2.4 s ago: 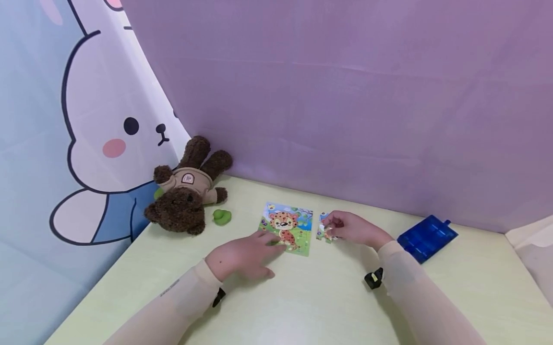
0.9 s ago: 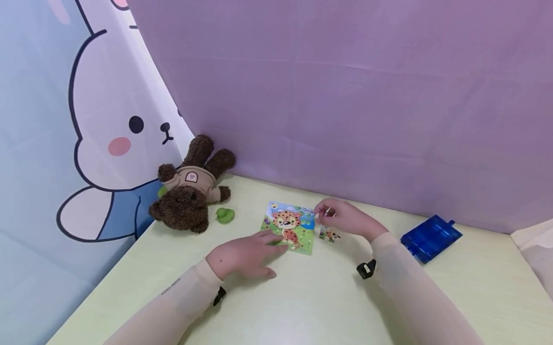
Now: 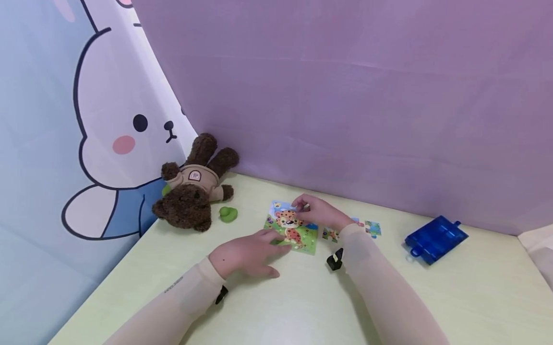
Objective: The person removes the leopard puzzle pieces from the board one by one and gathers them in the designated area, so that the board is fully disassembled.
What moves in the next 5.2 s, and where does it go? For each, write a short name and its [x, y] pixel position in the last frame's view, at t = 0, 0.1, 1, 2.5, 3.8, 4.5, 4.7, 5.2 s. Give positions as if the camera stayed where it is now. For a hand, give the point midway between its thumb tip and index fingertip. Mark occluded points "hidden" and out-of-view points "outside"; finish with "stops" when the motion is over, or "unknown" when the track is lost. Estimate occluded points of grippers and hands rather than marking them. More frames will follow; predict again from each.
leopard face puzzle piece: [292, 224] [292, 224] [290, 225] [290, 221] [298, 218] [332, 219] [340, 221] [350, 236]
right hand: [292, 212] [290, 215] [285, 222] [290, 218] [298, 214] [331, 211] [338, 215] [348, 229]

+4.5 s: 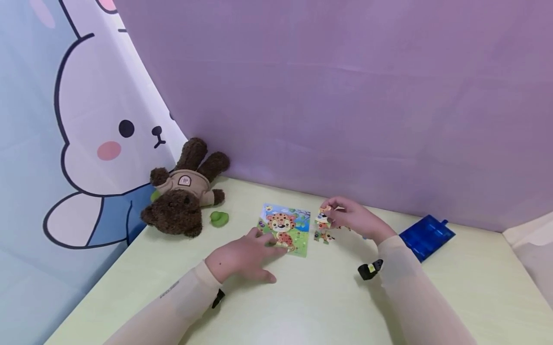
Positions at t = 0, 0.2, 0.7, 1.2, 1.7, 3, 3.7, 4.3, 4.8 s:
leopard face puzzle piece: [324, 219] [331, 221] [342, 236] [341, 240] [339, 240] [341, 245] hidden hidden hidden
right hand: [322, 212] [330, 216] [340, 230] [339, 233] [339, 232] [305, 220] [288, 227] stops

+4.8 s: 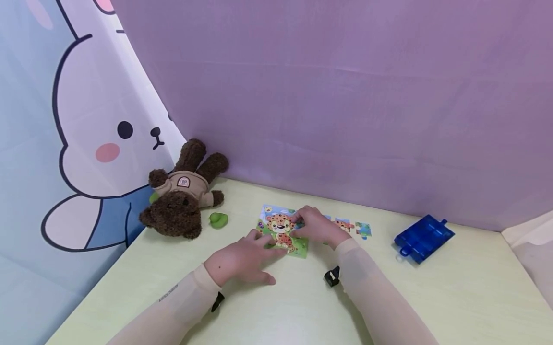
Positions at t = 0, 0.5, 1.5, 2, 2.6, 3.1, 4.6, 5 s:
green and blue edge puzzle piece: [299, 232] [299, 231] [299, 234] [298, 236] [297, 236] [299, 229] [366, 246] [365, 246]
right hand: [289, 231] [289, 230] [290, 226] [289, 224] [289, 224] [290, 220] [358, 240] [357, 242]

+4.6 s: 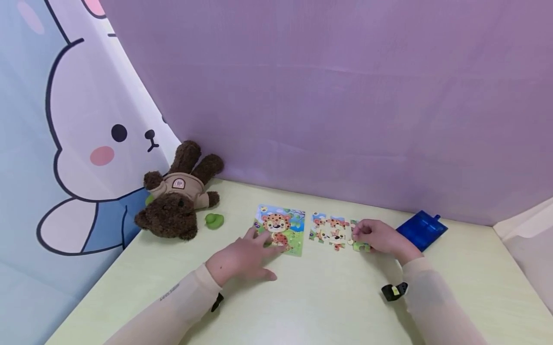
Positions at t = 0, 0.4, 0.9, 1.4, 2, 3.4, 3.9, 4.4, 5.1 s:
green corner puzzle piece: hidden hidden hidden hidden [260, 242] [259, 239] [259, 236] [261, 235] [265, 224]
left hand: [281, 263] [281, 263] [281, 262] [278, 258] [255, 241] [253, 232] unknown
right hand: [352, 238] [351, 239] [351, 236] [329, 221] [274, 224] [260, 239] [261, 237] [259, 234] [265, 220]

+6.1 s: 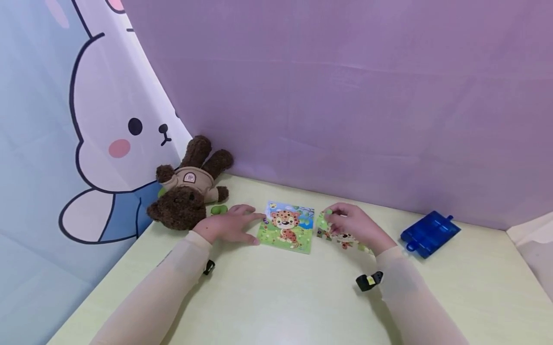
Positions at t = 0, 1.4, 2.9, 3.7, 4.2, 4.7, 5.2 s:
green corner puzzle piece: [324, 221] [324, 249] [321, 253] stops
right hand: [322, 217] [318, 248] [281, 232] [279, 238] [279, 237] [279, 237] [284, 232]

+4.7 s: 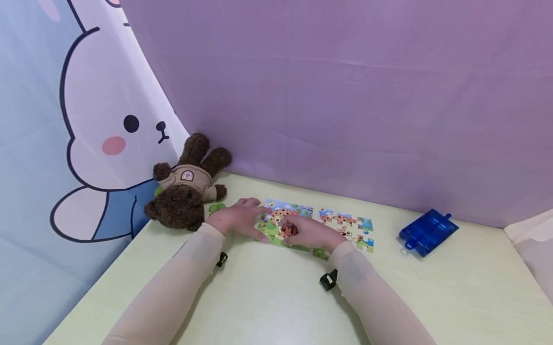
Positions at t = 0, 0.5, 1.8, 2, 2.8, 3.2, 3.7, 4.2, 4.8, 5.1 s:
leopard body puzzle piece: [284, 235] [285, 231] [327, 232] [333, 241] [341, 254] stops
right hand: [278, 235] [283, 230] [327, 233] [331, 242] [338, 254] [336, 255] [335, 254] [335, 253] [314, 237] [299, 232]

